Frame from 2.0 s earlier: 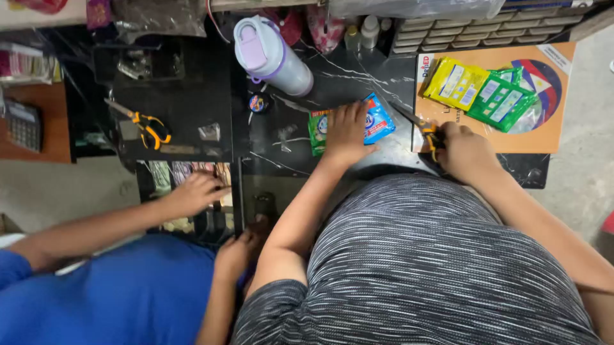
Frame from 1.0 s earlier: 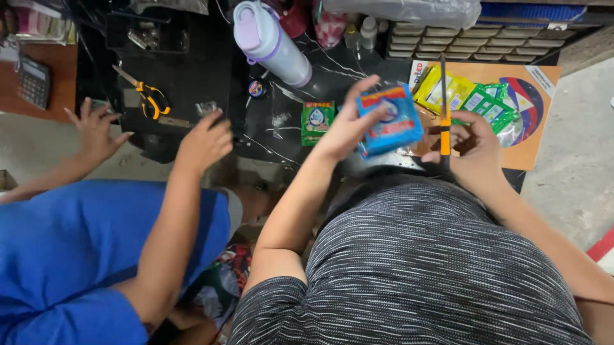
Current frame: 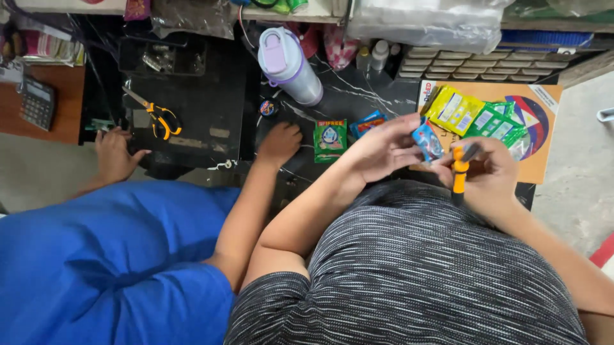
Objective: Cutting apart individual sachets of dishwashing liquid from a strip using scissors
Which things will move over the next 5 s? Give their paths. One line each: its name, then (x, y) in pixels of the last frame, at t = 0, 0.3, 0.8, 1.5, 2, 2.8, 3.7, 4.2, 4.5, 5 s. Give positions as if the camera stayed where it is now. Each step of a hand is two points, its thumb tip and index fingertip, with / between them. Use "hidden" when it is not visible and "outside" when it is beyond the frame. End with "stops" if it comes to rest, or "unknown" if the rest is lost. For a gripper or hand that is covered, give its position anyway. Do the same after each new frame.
orange and black scissors: (461, 169) (437, 186) (506, 186) (497, 184) (491, 183) (478, 178) (475, 138) (493, 177) (482, 173) (478, 171)
blue Joy sachet strip: (428, 142) (413, 160) (399, 138) (420, 147) (419, 146) (414, 166) (405, 146) (388, 158) (393, 160) (398, 165)
left hand: (419, 124)/(430, 119) (418, 155)/(427, 124) (400, 140)/(394, 120) (418, 162)/(430, 116) (417, 163)/(427, 113) (420, 162)/(425, 114) (376, 149)/(377, 126) (393, 151)/(392, 115) (396, 158)/(401, 120) (401, 161)/(410, 124)
right hand: (438, 172)/(462, 151) (431, 193)/(431, 169) (504, 220)/(482, 185) (501, 215)/(483, 192) (493, 215)/(481, 191) (471, 208)/(465, 178) (457, 157)/(465, 135) (501, 210)/(479, 182) (487, 201)/(467, 184) (484, 201)/(466, 179)

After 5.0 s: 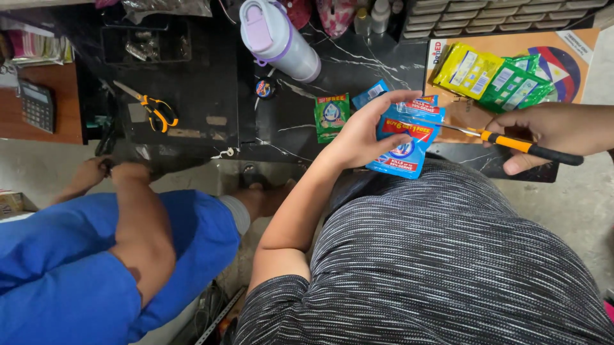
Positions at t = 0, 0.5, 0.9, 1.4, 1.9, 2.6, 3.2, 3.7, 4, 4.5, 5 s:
orange and black scissors: (497, 139) (494, 141) (482, 142) (465, 102) (467, 92) (472, 73) (542, 138) (504, 142) (504, 146) (490, 146) (485, 143)
blue Joy sachet strip: (405, 142) (406, 142) (412, 142) (405, 141) (376, 92) (406, 134) (386, 106) (413, 119) (410, 122) (420, 124) (419, 127)
left hand: (409, 137)/(416, 95) (408, 138)/(420, 94) (413, 141)/(424, 100) (413, 127)/(409, 79) (375, 93)/(372, 71) (377, 167)/(394, 155) (384, 126)/(380, 72) (401, 139)/(408, 76) (402, 140)/(410, 80) (407, 145)/(415, 80) (411, 145)/(418, 81)
right hand: (503, 171)/(483, 148) (503, 175)/(488, 152) (483, 171)/(476, 151) (433, 149)/(445, 116) (448, 110)/(475, 84) (414, 109)/(442, 90) (541, 186)/(523, 137) (509, 185)/(493, 147) (504, 185)/(495, 155) (495, 188)/(480, 154) (492, 186)/(480, 155)

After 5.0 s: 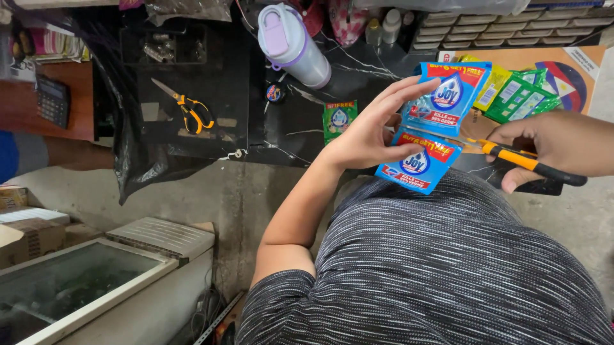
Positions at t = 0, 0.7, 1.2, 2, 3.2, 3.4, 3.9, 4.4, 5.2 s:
orange and black scissors: (494, 149) (469, 99) (499, 89) (535, 162) (535, 162) (535, 161) (533, 161) (512, 159) (538, 94)
blue Joy sachet strip: (432, 129) (373, 48) (425, 130) (432, 118) (439, 119) (440, 120) (444, 123) (455, 131) (452, 121)
left hand: (423, 148)/(433, 84) (381, 97)/(363, 44) (394, 110)/(383, 83) (424, 137)/(430, 74) (435, 136)/(446, 75) (435, 137)/(446, 74) (437, 142)/(453, 78) (446, 153)/(463, 87) (422, 122)/(417, 122)
right hand: (501, 192)/(489, 162) (453, 131)/(469, 99) (435, 120)/(467, 104) (539, 204)/(524, 169) (536, 208)/(526, 171) (538, 208)/(526, 170) (528, 204)/(530, 178) (509, 198)/(509, 170) (467, 113)/(502, 101)

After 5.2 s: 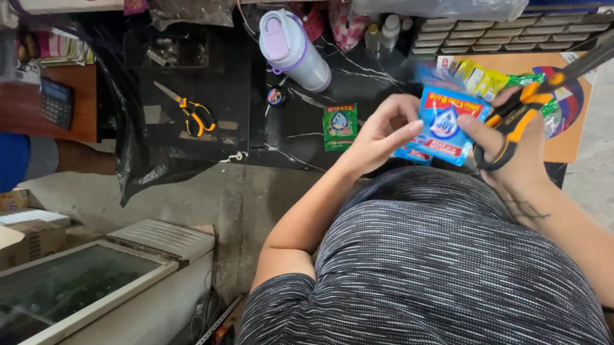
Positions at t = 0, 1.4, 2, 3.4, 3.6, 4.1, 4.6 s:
orange and black scissors: (532, 98) (520, 178) (505, 172) (539, 107) (561, 112) (564, 176) (518, 175)
blue Joy sachet strip: (448, 125) (442, 132) (441, 136) (464, 117) (474, 124) (443, 99) (470, 116)
left hand: (418, 125)/(413, 125) (432, 129)/(450, 86) (436, 133)/(450, 89) (426, 155)/(444, 122) (429, 140)/(437, 114) (423, 118)/(439, 72) (431, 131)/(472, 91)
right hand: (463, 116)/(497, 105) (514, 219)/(507, 187) (493, 208)/(498, 181) (493, 122)/(499, 123) (490, 129)/(526, 120) (536, 216)/(548, 165) (512, 217)/(501, 178)

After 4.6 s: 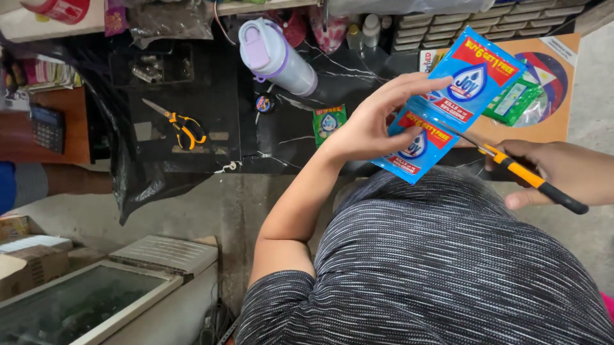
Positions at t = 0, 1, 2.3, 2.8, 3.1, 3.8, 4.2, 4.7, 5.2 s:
orange and black scissors: (505, 161) (481, 159) (471, 135) (405, 122) (422, 78) (408, 104) (437, 118) (439, 148) (433, 147)
blue Joy sachet strip: (446, 107) (431, 115) (369, 147) stops
green Joy sachet strip: (328, 125) (328, 125) (322, 113) (315, 110) (341, 118) (342, 122) (330, 102) (347, 104) (347, 105)
left hand: (412, 125)/(445, 83) (414, 132)/(410, 126) (331, 126)/(320, 106) (329, 127)/(304, 102) (357, 141)/(332, 102) (349, 138)/(329, 89) (341, 128)/(337, 93) (351, 135)/(350, 92) (352, 136)/(350, 93)
right hand: (502, 203)/(489, 165) (475, 195)/(475, 176) (455, 168)/(468, 144) (379, 162)/(384, 117) (374, 117)/(391, 91) (378, 128)/(394, 101) (419, 158)/(430, 114) (437, 181)/(433, 149) (432, 179)/(426, 150)

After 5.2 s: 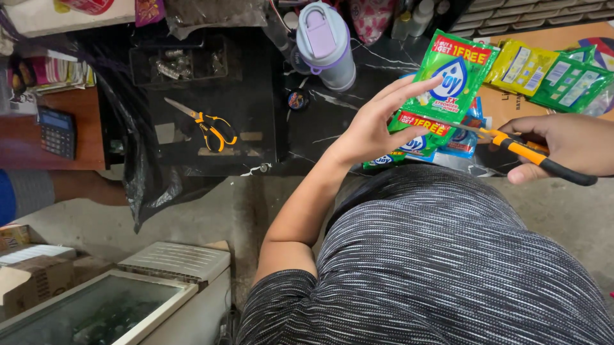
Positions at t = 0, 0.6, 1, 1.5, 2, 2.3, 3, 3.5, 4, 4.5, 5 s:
orange and black scissors: (505, 142) (490, 140) (494, 135) (522, 58) (515, 139) (501, 134) (493, 134) (480, 138) (474, 139) (480, 127) (506, 76)
green Joy sachet strip: (443, 96) (443, 98) (421, 133) (427, 99) (423, 97) (427, 98) (427, 100) (427, 104) (413, 139) (406, 137) (423, 99)
left hand: (425, 132)/(434, 83) (427, 135)/(436, 86) (428, 133)/(432, 70) (408, 130)/(400, 93) (413, 126)/(417, 82) (413, 131)/(422, 82) (413, 132)/(423, 82) (412, 136)/(424, 88) (407, 138)/(421, 85) (407, 139)/(409, 86) (405, 132)/(392, 104)
right hand: (508, 177)/(493, 145) (490, 176)/(485, 146) (479, 169)/(488, 147) (464, 80)/(485, 77) (524, 174)/(506, 141) (510, 167)/(491, 136) (500, 167)/(487, 149) (481, 166)/(477, 139) (478, 170)/(472, 150) (470, 157)/(473, 138) (459, 95)/(477, 85)

